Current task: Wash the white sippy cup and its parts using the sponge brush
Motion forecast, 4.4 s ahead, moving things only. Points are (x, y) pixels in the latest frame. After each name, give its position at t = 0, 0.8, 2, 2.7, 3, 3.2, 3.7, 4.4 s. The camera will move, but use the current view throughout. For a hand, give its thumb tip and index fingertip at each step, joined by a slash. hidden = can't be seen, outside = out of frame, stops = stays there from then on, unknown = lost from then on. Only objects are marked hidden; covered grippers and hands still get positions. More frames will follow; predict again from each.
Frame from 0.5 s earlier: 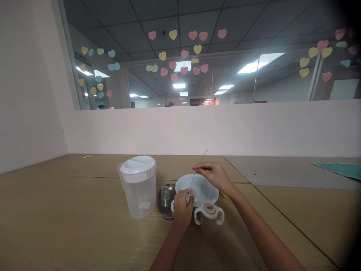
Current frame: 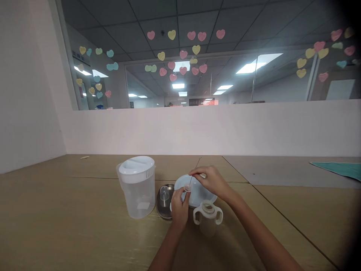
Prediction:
thin wire straw brush: (195, 170) (186, 181) hidden hidden hidden (217, 157) (202, 182) (196, 194)
clear nipple with weighted straw: (187, 188) (186, 189) hidden (193, 190) (193, 197) (191, 194) (189, 192) (197, 180)
left hand: (189, 191)/(189, 188) (186, 191)/(189, 190) (186, 190)/(189, 189) (192, 194)/(195, 197) (189, 195)/(192, 197) (190, 197)/(193, 198) (191, 194)/(192, 194) (174, 197)/(180, 195)
right hand: (196, 174)/(188, 176) (189, 177)/(178, 169) (188, 181)/(181, 180) (195, 173)/(199, 188) (208, 167)/(215, 184) (244, 149)/(254, 170) (207, 175)/(206, 180) (197, 180)/(200, 186)

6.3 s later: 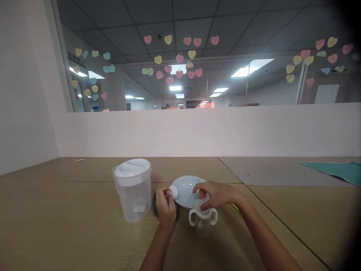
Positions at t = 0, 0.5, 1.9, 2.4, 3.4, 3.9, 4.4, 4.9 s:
clear nipple with weighted straw: (200, 205) (203, 209) (203, 209) (203, 209) (201, 196) (203, 199) stops
white screw collar ring: (173, 192) (185, 191) (192, 185) (196, 187) (201, 198) (203, 202) (203, 206) (203, 207)
left hand: (168, 194)/(169, 193) (180, 197)/(180, 192) (187, 190)/(183, 176) (190, 193)/(187, 181) (209, 219)/(199, 194) stops
right hand: (203, 211)/(193, 194) (186, 200)/(179, 187) (189, 192)/(192, 189) (194, 196)/(195, 190) (201, 201)/(199, 196) (203, 205)/(204, 195) (201, 208)/(203, 199) (210, 204)/(200, 204)

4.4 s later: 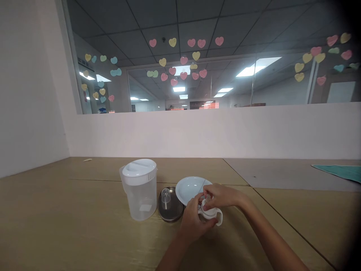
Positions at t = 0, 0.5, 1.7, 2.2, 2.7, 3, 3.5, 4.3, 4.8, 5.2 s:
clear dome cap: (166, 197) (166, 197) (166, 197) (166, 197) (166, 197) (166, 197) (166, 195) (167, 194) (189, 199) (192, 197)
left hand: (216, 220)/(205, 195) (216, 222)/(205, 195) (216, 222)/(204, 194) (215, 221)/(205, 196) (217, 224)/(207, 199) (184, 196)/(183, 187) (171, 198)/(173, 192) (172, 193)/(173, 196) (189, 203)/(187, 212) (187, 204)/(186, 203)
right hand: (206, 208)/(209, 199) (215, 205)/(205, 204) (204, 195)/(204, 197) (206, 198)/(201, 198) (205, 199)/(203, 199) (203, 205)/(202, 198) (202, 196)/(203, 194) (203, 188)/(201, 188) (201, 205)/(180, 196) (198, 203)/(181, 194)

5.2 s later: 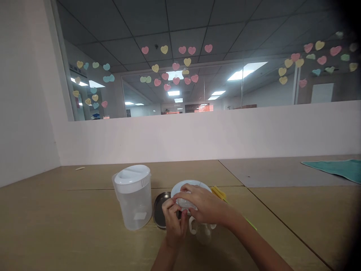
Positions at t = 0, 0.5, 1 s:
clear dome cap: (186, 202) (202, 202) (200, 208)
left hand: (182, 210)/(181, 209) (205, 223)/(195, 199) (208, 224)/(195, 200)
right hand: (192, 208)/(175, 200) (203, 210)/(196, 198) (204, 219)/(198, 203)

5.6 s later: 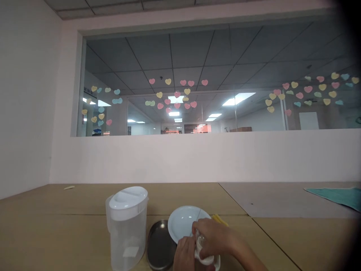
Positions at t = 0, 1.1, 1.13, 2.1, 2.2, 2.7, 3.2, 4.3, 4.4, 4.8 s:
clear nipple with weighted straw: hidden (205, 242) (205, 242) (206, 239) (205, 241) hidden hidden (208, 200) (204, 201) (195, 207)
white screw collar ring: hidden (205, 250) (205, 250) (206, 249) (205, 248) (206, 251) (207, 248) (207, 203) (203, 204) (194, 210)
clear dome cap: (203, 245) (205, 201) (206, 202) (188, 230) stops
left hand: (213, 264)/(201, 240) (213, 265)/(202, 246) (213, 265)/(203, 246) (215, 266)/(204, 243) (215, 267)/(204, 244) (212, 266)/(205, 245) (213, 268)/(202, 233) (201, 253)/(190, 227) (197, 250)/(190, 228) (196, 246)/(197, 230)
right hand: (205, 257)/(194, 238) (202, 204)/(203, 195) (202, 206)/(203, 197) (194, 217)/(205, 235) (193, 225)/(204, 240) (206, 256)/(201, 241) (203, 234)/(209, 239) (209, 194)/(209, 195) (205, 195)/(205, 197) (196, 201)/(196, 203)

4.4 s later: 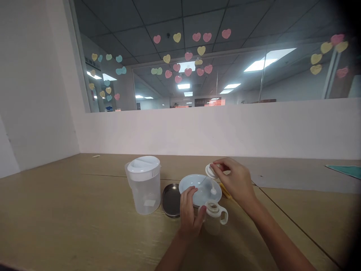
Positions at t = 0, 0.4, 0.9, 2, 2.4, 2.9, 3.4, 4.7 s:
clear nipple with weighted straw: (213, 169) (203, 174) (209, 176) (218, 178) (196, 185) (191, 191) (192, 201) (210, 189)
white screw collar ring: (212, 172) (202, 176) (207, 178) (217, 180) (195, 188) (190, 193) (190, 202) (191, 198)
left hand: (203, 206)/(197, 190) (202, 203)/(203, 192) (196, 198)/(199, 193) (196, 200)/(201, 202) (202, 202)/(190, 184) (193, 198)/(186, 185) (197, 205)/(187, 192) (195, 195)/(192, 193)
right hand: (215, 165)/(215, 166) (205, 169)/(205, 171) (210, 170)/(210, 173) (221, 171)/(220, 175) (196, 181)/(195, 182) (188, 192)/(186, 185) (193, 194)/(184, 198) (217, 185)/(213, 187)

